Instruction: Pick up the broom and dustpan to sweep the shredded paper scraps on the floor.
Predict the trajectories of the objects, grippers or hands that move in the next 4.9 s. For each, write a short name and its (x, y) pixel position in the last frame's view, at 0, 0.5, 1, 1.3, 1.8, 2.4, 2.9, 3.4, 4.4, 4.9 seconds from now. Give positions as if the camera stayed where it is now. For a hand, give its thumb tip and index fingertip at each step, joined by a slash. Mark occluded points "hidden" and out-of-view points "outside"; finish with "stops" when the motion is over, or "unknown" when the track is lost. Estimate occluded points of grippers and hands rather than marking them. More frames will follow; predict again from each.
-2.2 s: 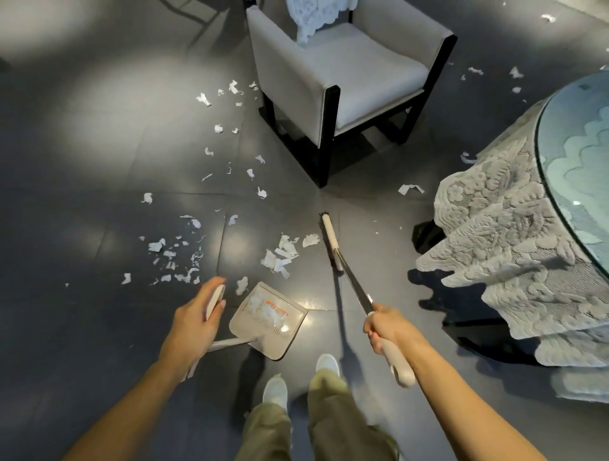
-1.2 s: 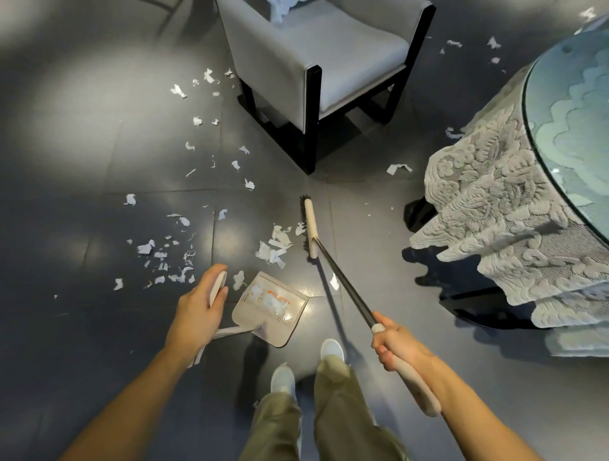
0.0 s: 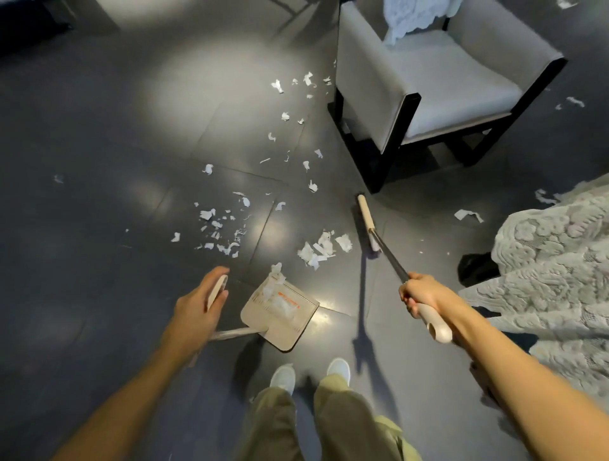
beige broom with metal shaft: (396, 265) (345, 267) (319, 266) (311, 274) (291, 323) (228, 295) (80, 334) (10, 370) outside outside
beige long-handled dustpan: (278, 313) (238, 305) (218, 296) (213, 297) (208, 319) (122, 352) outside outside outside outside
clump of large white paper scraps: (318, 250) (303, 246) (288, 247) (281, 250) (217, 306) (155, 327) (6, 377) outside outside outside
left hand: (225, 292)/(230, 272) (190, 293)/(192, 274) (178, 271)/(181, 253) (179, 266)/(182, 249) (169, 279)/(174, 260) (50, 350)/(53, 327) outside outside outside outside
right hand: (408, 297)/(397, 288) (360, 299)/(350, 278) (336, 295)/(332, 287) (328, 307)/(320, 285) (327, 352)/(303, 321) (256, 321)/(244, 288) (91, 361)/(105, 339) (15, 395)/(28, 374) outside/(6, 209) outside

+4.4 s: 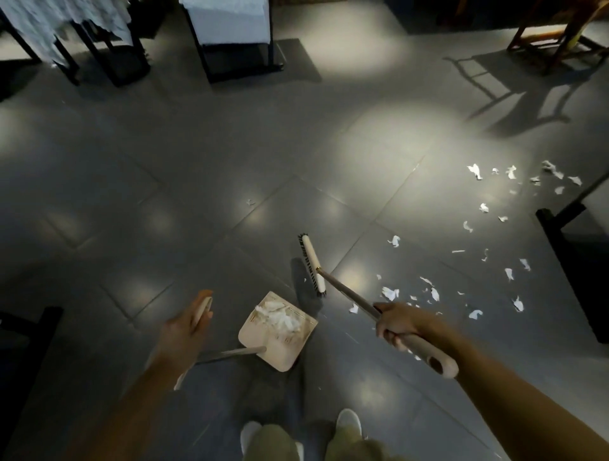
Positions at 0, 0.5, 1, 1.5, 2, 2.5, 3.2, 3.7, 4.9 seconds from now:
beige broom with metal shaft: (362, 302) (237, 225) (240, 142) (212, 141) (209, 146) (262, 198) (223, 215) (188, 224) (130, 252)
beige long-handled dustpan: (277, 332) (152, 255) (168, 155) (177, 134) (174, 136) (217, 154) (224, 165) (210, 179) (170, 192)
clump of large white paper scraps: (282, 318) (157, 245) (171, 149) (179, 127) (179, 131) (223, 152) (228, 166) (215, 179) (174, 194)
left hand: (207, 311)/(209, 294) (109, 252)/(123, 233) (134, 126)/(135, 124) (155, 110)/(157, 106) (163, 116)/(171, 113) (212, 127)/(224, 123) (247, 143)/(260, 145) (230, 160)/(242, 163) (196, 169)/(203, 176)
right hand: (381, 339)/(371, 316) (250, 245)/(244, 241) (247, 152)/(246, 152) (218, 148)/(219, 152) (207, 153)/(213, 156) (248, 213)/(257, 217) (201, 219)/(207, 226) (158, 231)/(172, 235) (97, 247)/(104, 252)

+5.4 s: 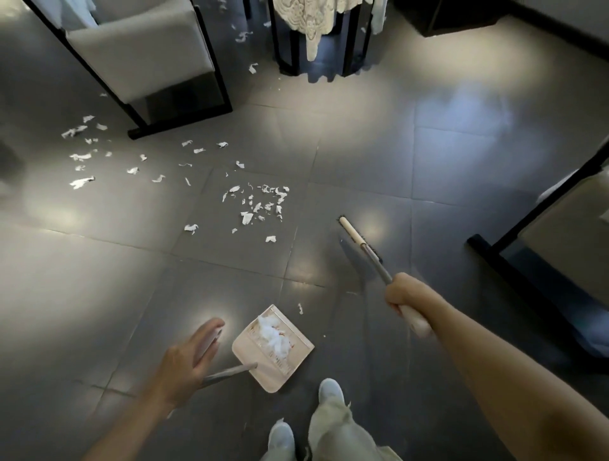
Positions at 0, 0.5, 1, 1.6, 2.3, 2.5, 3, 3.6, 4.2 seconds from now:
beige broom with metal shaft: (381, 270) (365, 262) (329, 370) (355, 394) (319, 403) (284, 433) (284, 372) (265, 204) (244, 154)
beige long-handled dustpan: (272, 350) (280, 324) (248, 390) (230, 413) (209, 418) (206, 423) (182, 394) (172, 240) (154, 169)
clump of large white paper scraps: (274, 338) (281, 316) (250, 379) (234, 401) (211, 405) (209, 408) (184, 382) (170, 232) (154, 164)
left hand: (219, 345)/(223, 321) (224, 333)/(225, 311) (218, 356)/(220, 338) (202, 371)/(211, 351) (191, 377)/(197, 356) (193, 369)/(198, 350) (147, 351)/(153, 329) (128, 220)/(131, 208) (115, 148)/(118, 142)
right hand: (396, 305)/(392, 301) (380, 291)/(377, 285) (348, 418)/(343, 376) (374, 435)/(367, 412) (323, 441)/(331, 407) outside/(293, 445) (306, 415)/(296, 389) (277, 222)/(274, 221) (252, 165)/(254, 168)

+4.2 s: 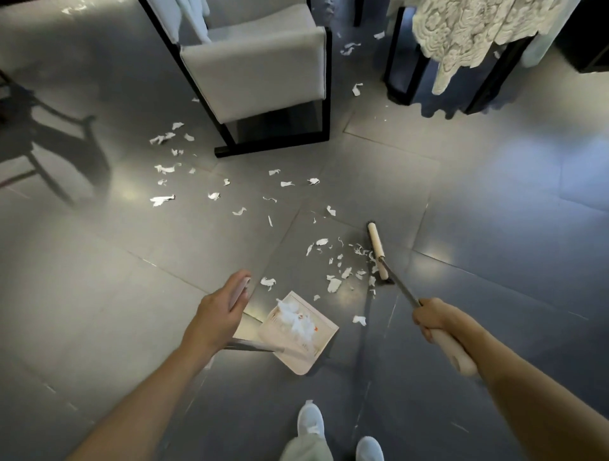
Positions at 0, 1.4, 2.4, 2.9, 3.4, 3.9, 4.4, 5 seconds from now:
beige broom with metal shaft: (406, 292) (431, 362) (194, 316) (201, 365) outside outside outside (168, 331)
beige long-handled dustpan: (298, 334) (275, 385) (138, 284) (119, 327) outside outside outside (62, 340)
clump of large white paper scraps: (298, 322) (277, 367) (143, 272) (127, 315) outside outside outside (69, 323)
cluster of small white paper shreds: (347, 266) (300, 305) (244, 288) (246, 291) (226, 332) (214, 409) (212, 371) (209, 300)
left hand: (248, 290)/(251, 276) (202, 350)/(206, 328) (128, 232)/(140, 218) (92, 290)/(109, 273) outside outside outside (31, 294)/(48, 278)
right hand: (423, 320)/(421, 320) (450, 401)/(446, 399) (193, 341)/(197, 338) (202, 406)/(202, 379) outside outside outside (168, 364)/(171, 357)

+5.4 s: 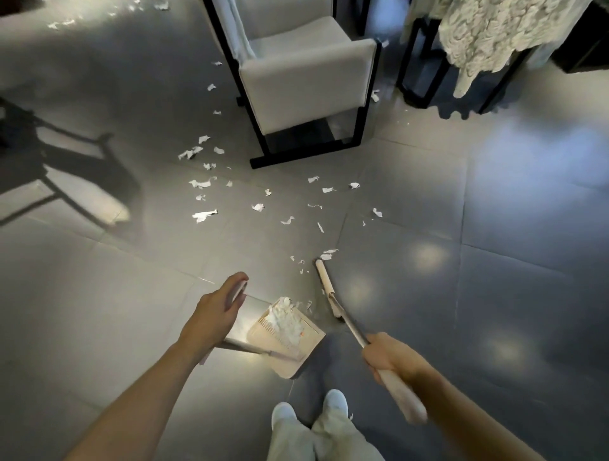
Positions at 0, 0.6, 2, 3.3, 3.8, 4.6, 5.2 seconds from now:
beige broom with metal shaft: (356, 332) (324, 333) (113, 71) outside outside outside outside
beige long-handled dustpan: (285, 339) (254, 313) (11, 73) outside outside outside outside
clump of large white paper scraps: (285, 321) (255, 293) (6, 64) outside outside outside outside
cluster of small white paper shreds: (286, 317) (256, 289) (6, 63) outside outside outside outside
left hand: (244, 292)/(248, 277) (214, 303)/(218, 284) outside outside outside outside outside
right hand: (371, 358)/(364, 364) (348, 367)/(332, 362) (127, 91)/(134, 82) outside outside outside outside

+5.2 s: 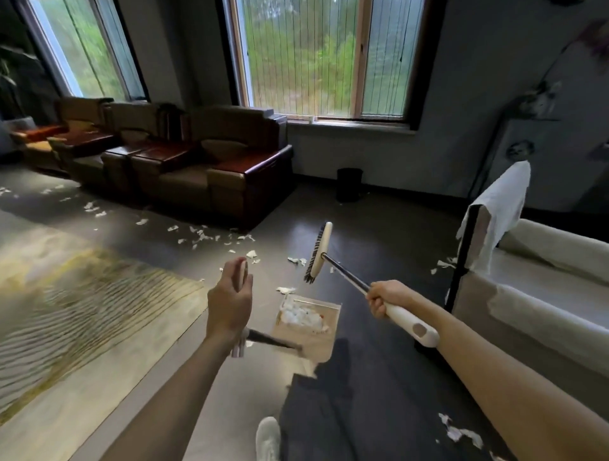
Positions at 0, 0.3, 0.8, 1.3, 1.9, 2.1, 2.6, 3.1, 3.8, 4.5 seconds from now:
beige broom with metal shaft: (356, 281) (329, 220) (329, 178) (327, 149) (331, 130) (336, 126) (344, 123) (347, 123) (343, 125) (342, 127)
beige long-handled dustpan: (305, 329) (285, 231) (294, 172) (298, 141) (303, 115) (311, 111) (323, 109) (327, 114) (332, 117) (334, 122)
clump of large white paper scraps: (304, 317) (285, 223) (294, 169) (298, 139) (304, 113) (312, 109) (326, 109) (329, 116) (332, 121) hidden
cluster of small white paper shreds: (304, 315) (285, 222) (294, 168) (299, 138) (304, 113) (313, 109) (326, 109) (329, 116) (332, 122) hidden
left hand: (250, 273)/(247, 260) (258, 197)/(256, 187) (277, 155)/(276, 149) (285, 129)/(285, 125) (298, 106)/(299, 102) (310, 103)/(312, 98) (330, 114)/(335, 111) (329, 127)/(334, 127) (327, 132)/(328, 133) (319, 141)/(325, 141)
right hand: (369, 302)/(369, 298) (337, 233)/(337, 228) (332, 185)/(332, 181) (328, 153)/(330, 152) (328, 132)/(333, 133) (333, 128)/(337, 129) (340, 124)/(347, 125) (342, 124)/(350, 126) (339, 126)/(346, 129) (338, 128)/(344, 130)

